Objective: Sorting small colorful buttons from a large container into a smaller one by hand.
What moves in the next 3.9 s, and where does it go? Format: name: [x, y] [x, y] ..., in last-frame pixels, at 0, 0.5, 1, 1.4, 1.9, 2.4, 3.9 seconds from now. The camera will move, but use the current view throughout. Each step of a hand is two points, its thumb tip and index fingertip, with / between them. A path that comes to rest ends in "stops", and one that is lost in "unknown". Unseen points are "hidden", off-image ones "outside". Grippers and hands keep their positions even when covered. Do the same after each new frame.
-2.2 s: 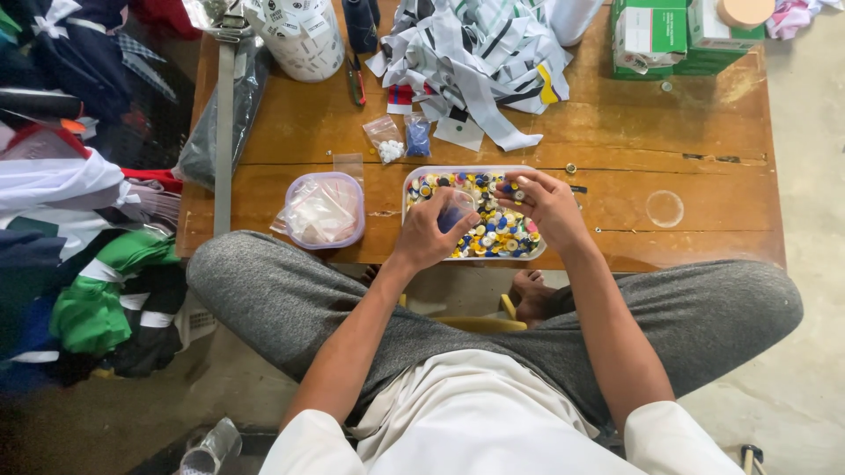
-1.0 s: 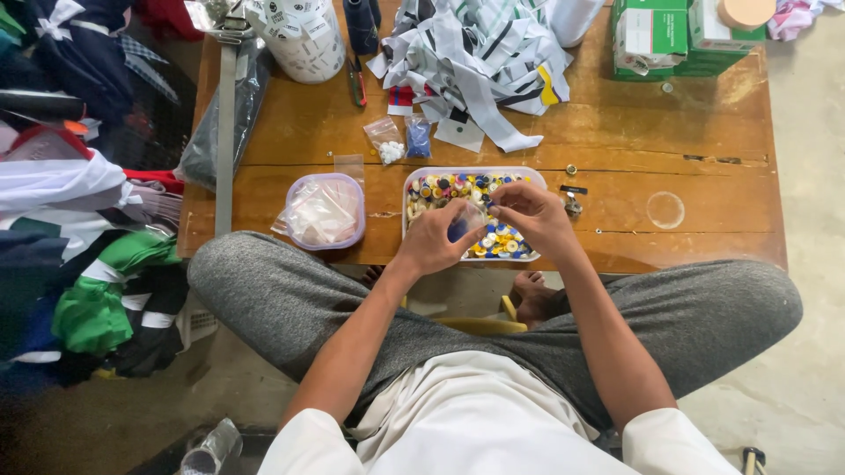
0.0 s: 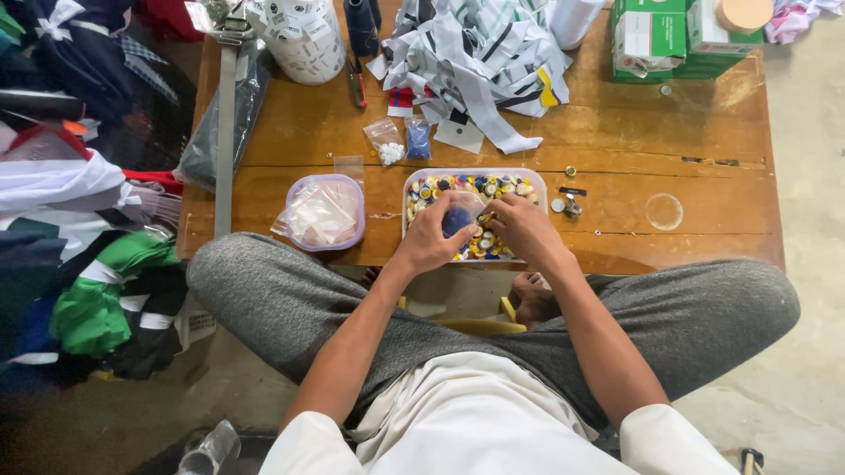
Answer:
left hand: [479, 230]/[472, 203] [467, 219]/[459, 204] [469, 213]/[464, 203] [461, 209]/[456, 201] [468, 215]/[455, 197] [470, 211]/[460, 194] [480, 228]/[476, 203]
right hand: [489, 223]/[488, 214] [502, 203]/[500, 191] [509, 198]/[504, 190] [519, 190]/[508, 181] [496, 208]/[497, 195] [511, 201]/[504, 188] [479, 217]/[478, 210]

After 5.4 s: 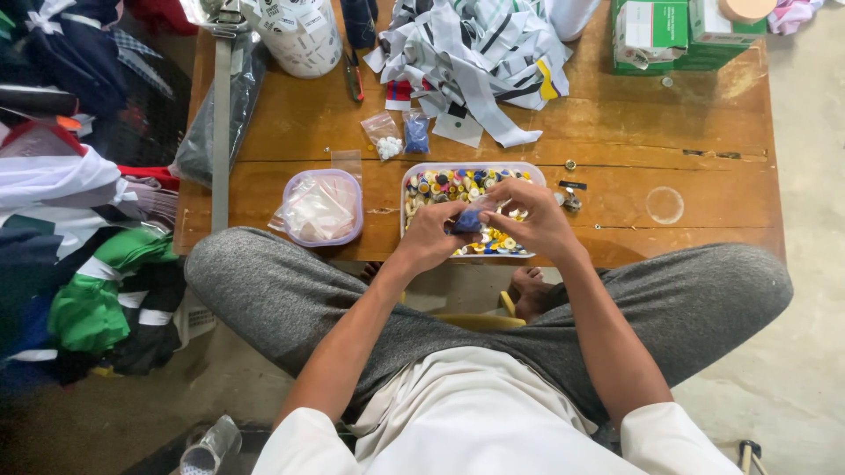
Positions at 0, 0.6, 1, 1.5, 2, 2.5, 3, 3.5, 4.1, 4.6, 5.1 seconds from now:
small clear bag of blue buttons: [470, 216] [469, 213] [470, 212] [471, 212] [465, 210] [458, 209] [429, 196] stops
left hand: [485, 238]/[477, 218] [482, 232]/[475, 221] [486, 232]/[481, 211] [487, 231]/[482, 217] [479, 224]/[474, 210] [490, 221]/[472, 198] [455, 197]/[440, 187] stops
right hand: [483, 216]/[482, 206] [483, 212]/[478, 201] [484, 210]/[477, 198] [485, 210]/[479, 200] [482, 213]/[476, 202] [479, 199]/[473, 185] [428, 238]/[429, 228] [423, 252]/[434, 246] [425, 259]/[442, 254] [419, 258]/[437, 253] [454, 245]/[461, 234]

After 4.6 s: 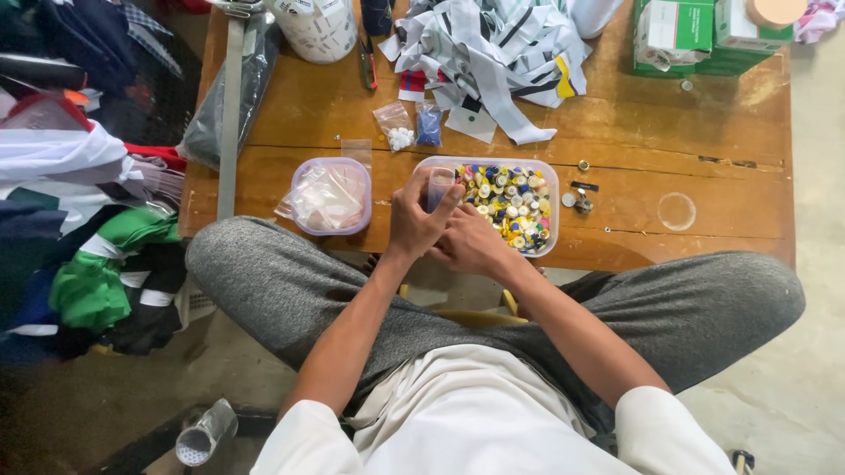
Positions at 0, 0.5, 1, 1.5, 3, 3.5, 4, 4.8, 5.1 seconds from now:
small clear bag of blue buttons: [440, 187] [442, 189] [442, 189] [438, 187] [459, 202] [470, 210] [469, 204] [472, 198] [471, 196]
left hand: [463, 189]/[449, 179] [465, 189]/[452, 180] [465, 186]/[453, 179] [456, 183]/[446, 178] [481, 207]/[470, 183] [487, 220]/[479, 201] [491, 221]/[475, 197] [482, 212]/[477, 195] [482, 213]/[474, 192]
right hand: [426, 252]/[445, 248] [462, 240]/[470, 230] [496, 218]/[487, 204] [492, 217]/[485, 206] [515, 179]/[510, 168] [495, 195]/[494, 185] [500, 190]/[497, 181] [513, 194]/[512, 185] [507, 190]/[506, 182]

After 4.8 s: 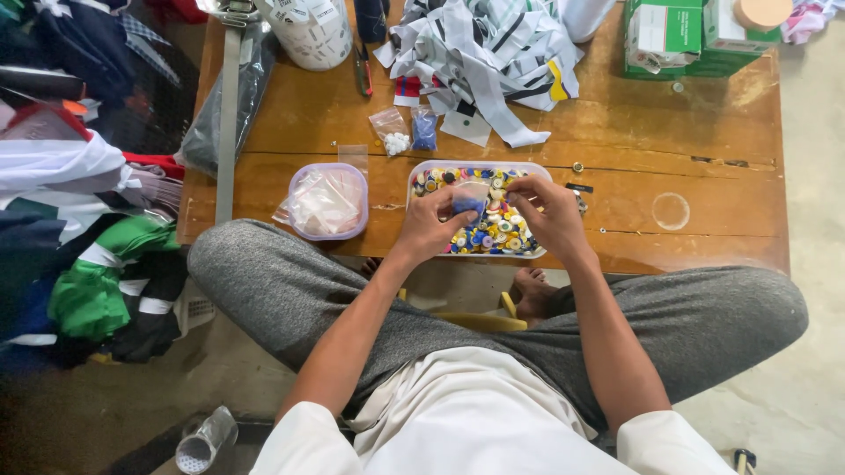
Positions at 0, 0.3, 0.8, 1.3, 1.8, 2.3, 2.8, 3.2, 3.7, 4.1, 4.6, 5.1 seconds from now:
small clear bag of blue buttons: [469, 201] [467, 199] [467, 211] [467, 216] [464, 209] [467, 200] [452, 198] [445, 196] [444, 192] [445, 202] [451, 205] [454, 206]
left hand: [478, 214]/[473, 198] [478, 216]/[470, 195] [492, 221]/[481, 211] [491, 224]/[481, 214] [487, 214]/[482, 201] [484, 223]/[470, 187] [471, 208]/[458, 189] [468, 201]/[457, 189] [470, 196]/[458, 191] [471, 204]/[460, 194] [477, 212]/[466, 201] [477, 210]/[467, 200]
right hand: [509, 196]/[508, 187] [503, 193]/[502, 185] [496, 195]/[494, 185] [487, 205]/[484, 195] [500, 200]/[496, 191] [491, 232]/[489, 202] [487, 220]/[478, 205] [501, 200]/[493, 185] [513, 185]/[502, 171] [501, 215]/[493, 183] [494, 214]/[492, 192] [490, 213]/[487, 198]

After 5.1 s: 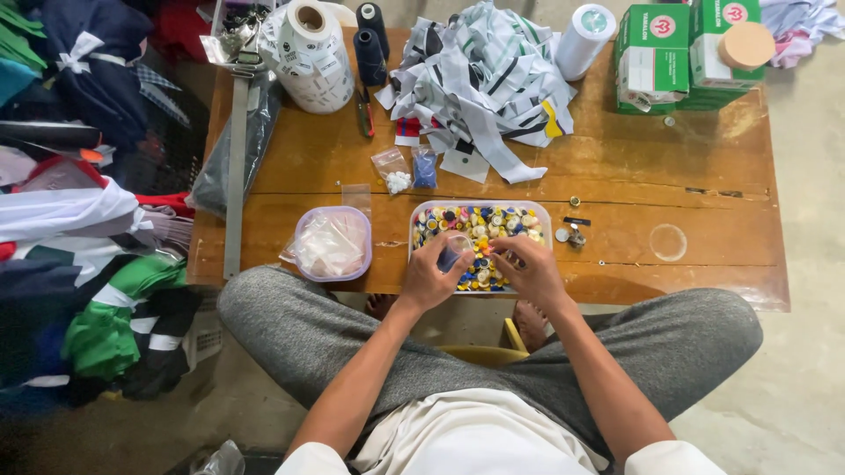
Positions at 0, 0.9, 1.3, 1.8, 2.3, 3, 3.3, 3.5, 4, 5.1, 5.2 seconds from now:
small clear bag of blue buttons: [453, 252] [459, 262] [459, 262] [466, 266] [464, 274] [449, 249] [449, 245] [452, 250] [447, 253] stops
left hand: [475, 256]/[466, 245] [478, 266]/[473, 249] [478, 266]/[472, 253] [485, 271]/[479, 250] [486, 280]/[479, 258] [462, 264]/[452, 232] [465, 261]/[452, 229] [469, 265]/[452, 242] [470, 269]/[449, 240] [456, 253]/[455, 249] [457, 253]/[455, 248]
right hand: [488, 256]/[485, 242] [500, 248]/[498, 242] [503, 246]/[500, 243] [493, 246]/[497, 238] [479, 267]/[476, 264] [485, 266]/[485, 248] [486, 263]/[487, 248] [483, 268]/[484, 253] [481, 265]/[471, 251] [499, 254]/[494, 226] [498, 251]/[496, 228]

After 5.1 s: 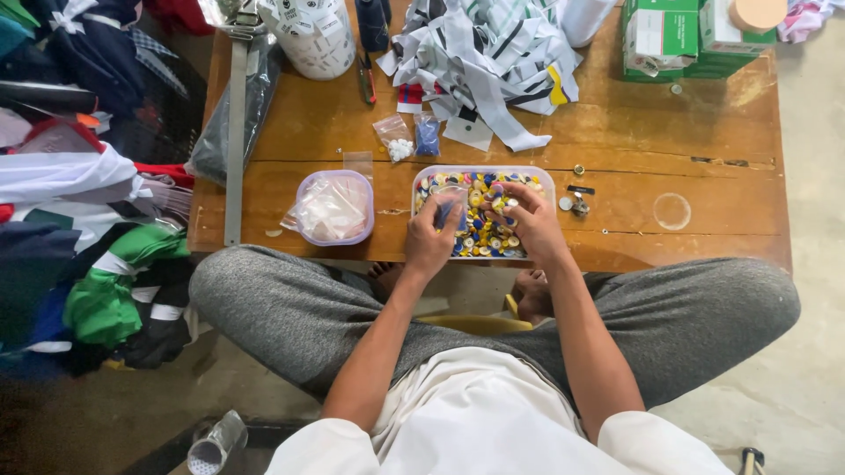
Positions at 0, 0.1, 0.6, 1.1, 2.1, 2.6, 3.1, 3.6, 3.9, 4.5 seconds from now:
small clear bag of blue buttons: [448, 208] [447, 208] [453, 214] [457, 215] [469, 227] [459, 216] [459, 204] [456, 206] stops
left hand: [461, 207]/[460, 204] [462, 207]/[460, 203] [474, 213]/[460, 201] [475, 211]/[467, 204] [490, 230]/[486, 213] [480, 214]/[476, 205] [470, 221]/[454, 191] [471, 217]/[461, 200] stops
right hand: [503, 212]/[499, 184] [502, 210]/[501, 187] [491, 213]/[492, 195] [490, 209]/[482, 202] [492, 215]/[491, 209] [501, 214]/[507, 188] [488, 225]/[486, 209] [502, 207]/[501, 191] [522, 198]/[515, 188] [518, 208]/[510, 191]

